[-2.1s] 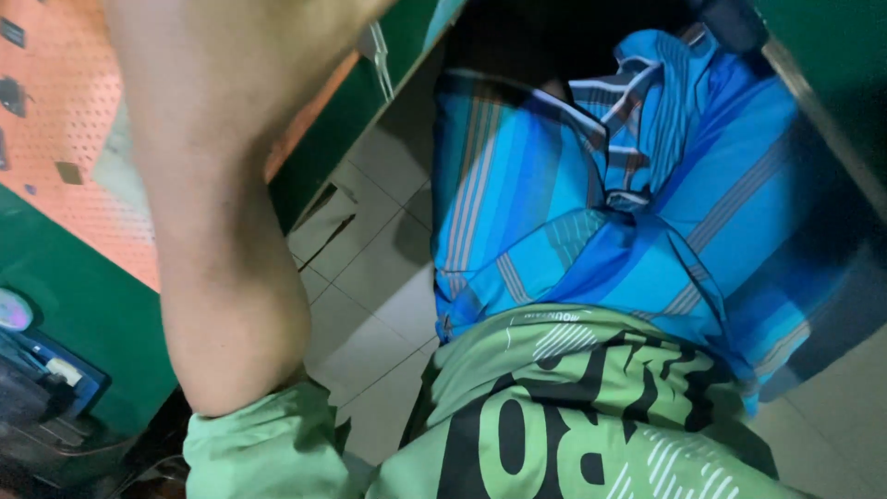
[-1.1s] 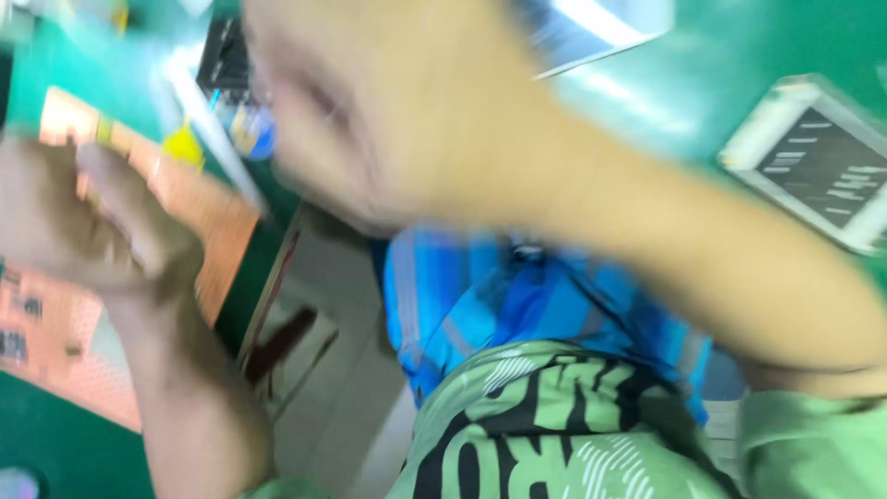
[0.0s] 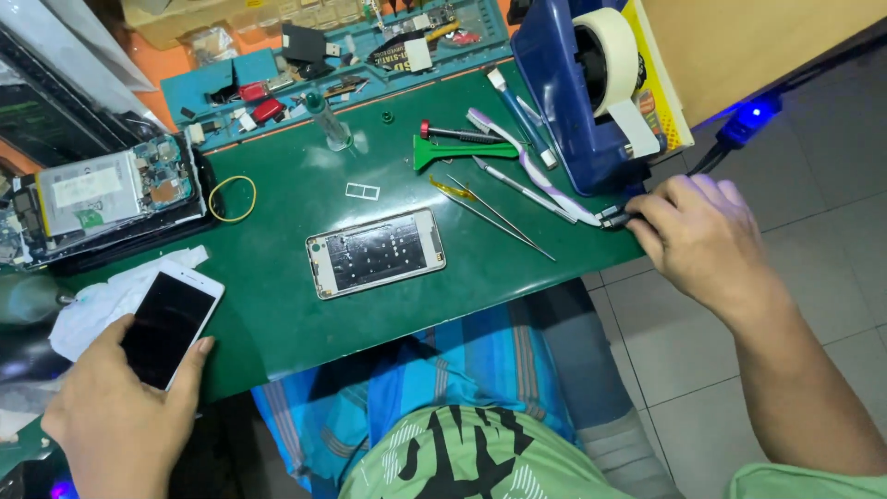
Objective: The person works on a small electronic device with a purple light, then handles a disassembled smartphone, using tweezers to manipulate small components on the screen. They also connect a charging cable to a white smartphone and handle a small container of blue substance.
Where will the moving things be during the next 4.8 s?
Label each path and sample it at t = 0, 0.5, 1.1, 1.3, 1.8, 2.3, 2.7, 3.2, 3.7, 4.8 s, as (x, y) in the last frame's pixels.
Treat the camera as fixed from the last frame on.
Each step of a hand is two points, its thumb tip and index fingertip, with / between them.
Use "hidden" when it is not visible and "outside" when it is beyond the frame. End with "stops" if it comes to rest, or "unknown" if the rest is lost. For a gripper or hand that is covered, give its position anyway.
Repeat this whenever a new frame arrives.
white smartphone: (166, 327) (153, 321) (311, 277) (332, 274) (330, 288) (306, 317) (336, 276) (415, 243) (444, 280) (418, 237)
black multi-head charging cable with USB meter: (700, 169) (710, 217) (565, 246) (543, 234) (557, 259) (558, 263) (542, 244) stops
phone back cover with dark inner lining: (376, 252) (376, 252) (376, 252) (376, 252) (376, 252) (376, 252) (376, 252) (376, 252) (326, 254) (264, 260)
left hand: (202, 345)/(126, 322) (185, 335)/(91, 306) (271, 280)/(318, 261) (290, 271)/(338, 256) (289, 292)/(334, 259) (303, 349)/(306, 288) (362, 289)/(343, 271) (373, 340)/(353, 274) (315, 301)/(256, 237) (384, 306)/(342, 242)
right hand: (632, 225)/(635, 207) (671, 231)/(673, 207) (462, 312)/(463, 299) (450, 310)/(446, 303) (427, 318)/(427, 299) (429, 328)/(429, 313) (390, 311)/(391, 248) (433, 291)/(441, 209) (475, 323)/(439, 248) (470, 278)/(415, 189)

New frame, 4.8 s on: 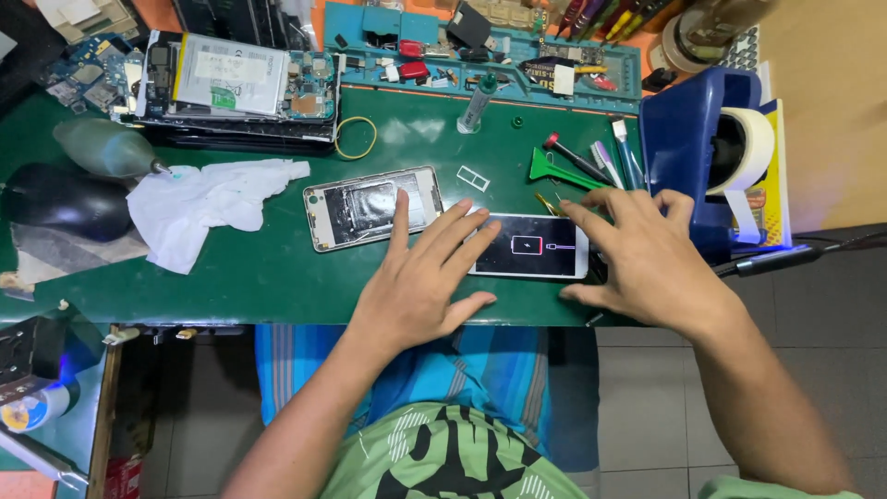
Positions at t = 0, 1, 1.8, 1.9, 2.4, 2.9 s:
left hand: (494, 298)/(496, 226) (427, 321)/(437, 318) (437, 305)/(441, 305) (442, 310)/(444, 306) (439, 313)/(433, 297) (423, 392)/(421, 359)
right hand: (568, 301)/(561, 204) (413, 377)/(418, 372) (409, 348)/(411, 333) (408, 348)/(412, 337) (402, 362)/(405, 330) (412, 367)/(412, 349)

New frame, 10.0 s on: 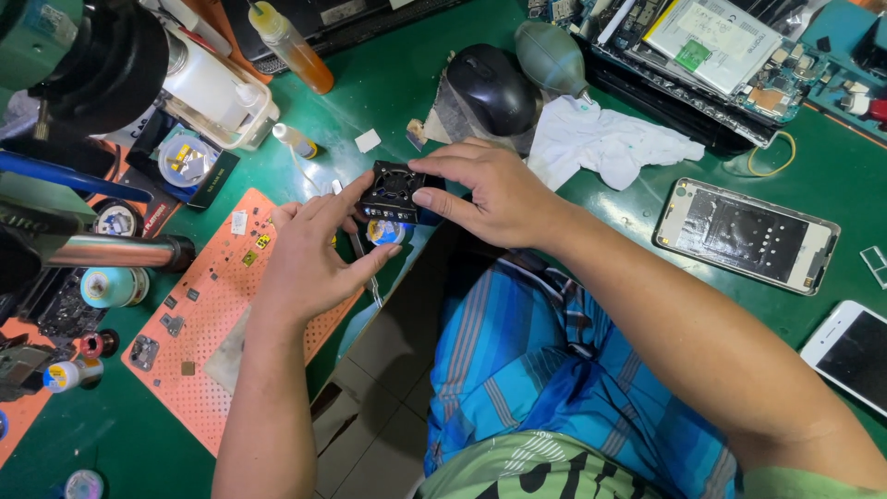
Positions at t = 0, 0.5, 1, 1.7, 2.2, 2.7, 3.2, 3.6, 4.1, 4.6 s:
right hand: (420, 196)/(407, 165) (419, 198)/(408, 165) (419, 199)/(407, 165) (418, 210)/(407, 167) (418, 206)/(407, 166) (420, 206)/(408, 165) (419, 210)/(409, 166) (423, 213)/(419, 168) (424, 221)/(417, 167) (426, 222)/(416, 167)

